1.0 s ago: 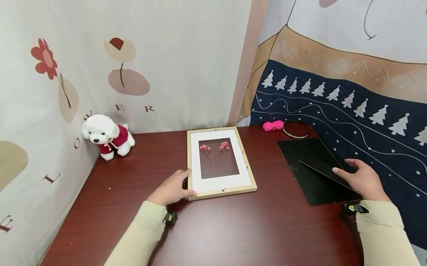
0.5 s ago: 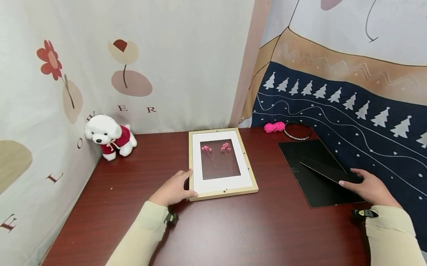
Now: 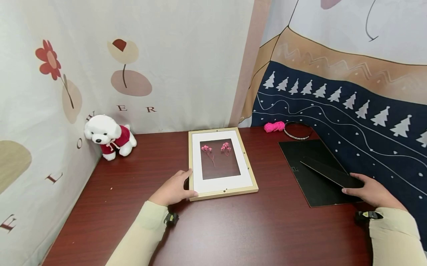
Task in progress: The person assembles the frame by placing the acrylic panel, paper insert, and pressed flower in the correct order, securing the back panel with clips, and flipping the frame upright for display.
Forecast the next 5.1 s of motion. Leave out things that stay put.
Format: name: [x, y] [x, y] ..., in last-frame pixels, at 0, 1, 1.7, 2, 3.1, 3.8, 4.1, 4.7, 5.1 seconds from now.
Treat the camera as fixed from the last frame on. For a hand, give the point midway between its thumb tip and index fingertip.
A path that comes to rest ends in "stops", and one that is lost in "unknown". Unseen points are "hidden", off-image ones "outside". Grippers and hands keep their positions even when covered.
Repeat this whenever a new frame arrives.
black back panel with stand: [318, 171] [320, 171] [320, 169] [311, 163] [241, 145] [221, 153] [219, 156] stops
right hand: [344, 182] [346, 183] [349, 178] [336, 171] [258, 153] [236, 160] [233, 163] stops

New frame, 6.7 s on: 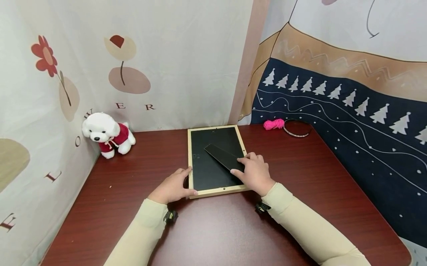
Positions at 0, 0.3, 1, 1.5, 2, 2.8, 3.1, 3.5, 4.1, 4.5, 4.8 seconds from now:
right hand: [229, 167] [224, 175] [223, 182] [223, 182] [223, 180] [225, 175] [234, 173] [240, 169] [242, 173] [241, 172] [241, 169]

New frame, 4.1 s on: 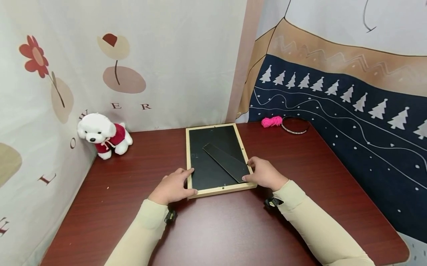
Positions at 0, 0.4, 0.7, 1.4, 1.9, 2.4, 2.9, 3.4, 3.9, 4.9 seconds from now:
right hand: [240, 172] [239, 171] [238, 168] [239, 168] [243, 175] [225, 143] [212, 136] stops

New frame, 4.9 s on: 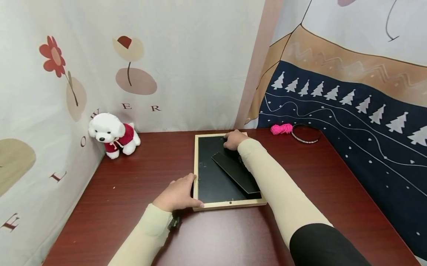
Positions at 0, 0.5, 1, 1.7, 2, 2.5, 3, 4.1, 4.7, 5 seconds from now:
wooden picture frame with white mat and pink flowers: [227, 169] [227, 169] [227, 169] [227, 169] [227, 169] [226, 168] [219, 156] [205, 140] [201, 138] [199, 135]
black back panel with stand: [226, 168] [226, 168] [226, 168] [226, 168] [226, 168] [225, 167] [219, 155] [206, 140] [203, 138] [203, 136]
left hand: [195, 193] [195, 193] [194, 192] [194, 188] [191, 180] [189, 179] [184, 171] [183, 170] [185, 171] [182, 174]
right hand: [218, 141] [220, 138] [233, 152] [241, 176] [238, 180] [236, 180] [235, 172] [237, 161] [239, 158] [240, 158]

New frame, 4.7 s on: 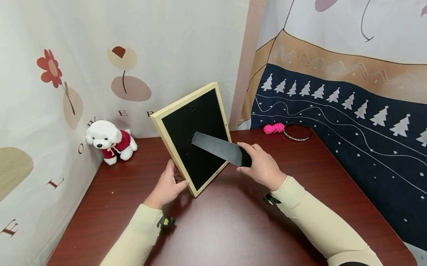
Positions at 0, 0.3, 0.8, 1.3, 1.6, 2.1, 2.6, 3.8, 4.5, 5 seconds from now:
wooden picture frame with white mat and pink flowers: [195, 140] [193, 137] [191, 136] [194, 134] [203, 135] [210, 138] [215, 140] [219, 141] [224, 147] [222, 150]
black back panel with stand: [197, 140] [197, 138] [195, 139] [213, 146] [221, 147] [237, 154] [244, 160] hidden hidden hidden
left hand: [180, 172] [178, 175] [176, 177] [177, 178] [180, 180] [186, 182] [187, 183] [205, 185] [185, 159] [180, 154]
right hand: [232, 157] [232, 157] [236, 155] [240, 155] [242, 159] [245, 163] [245, 156] [243, 147] [252, 135] [253, 130]

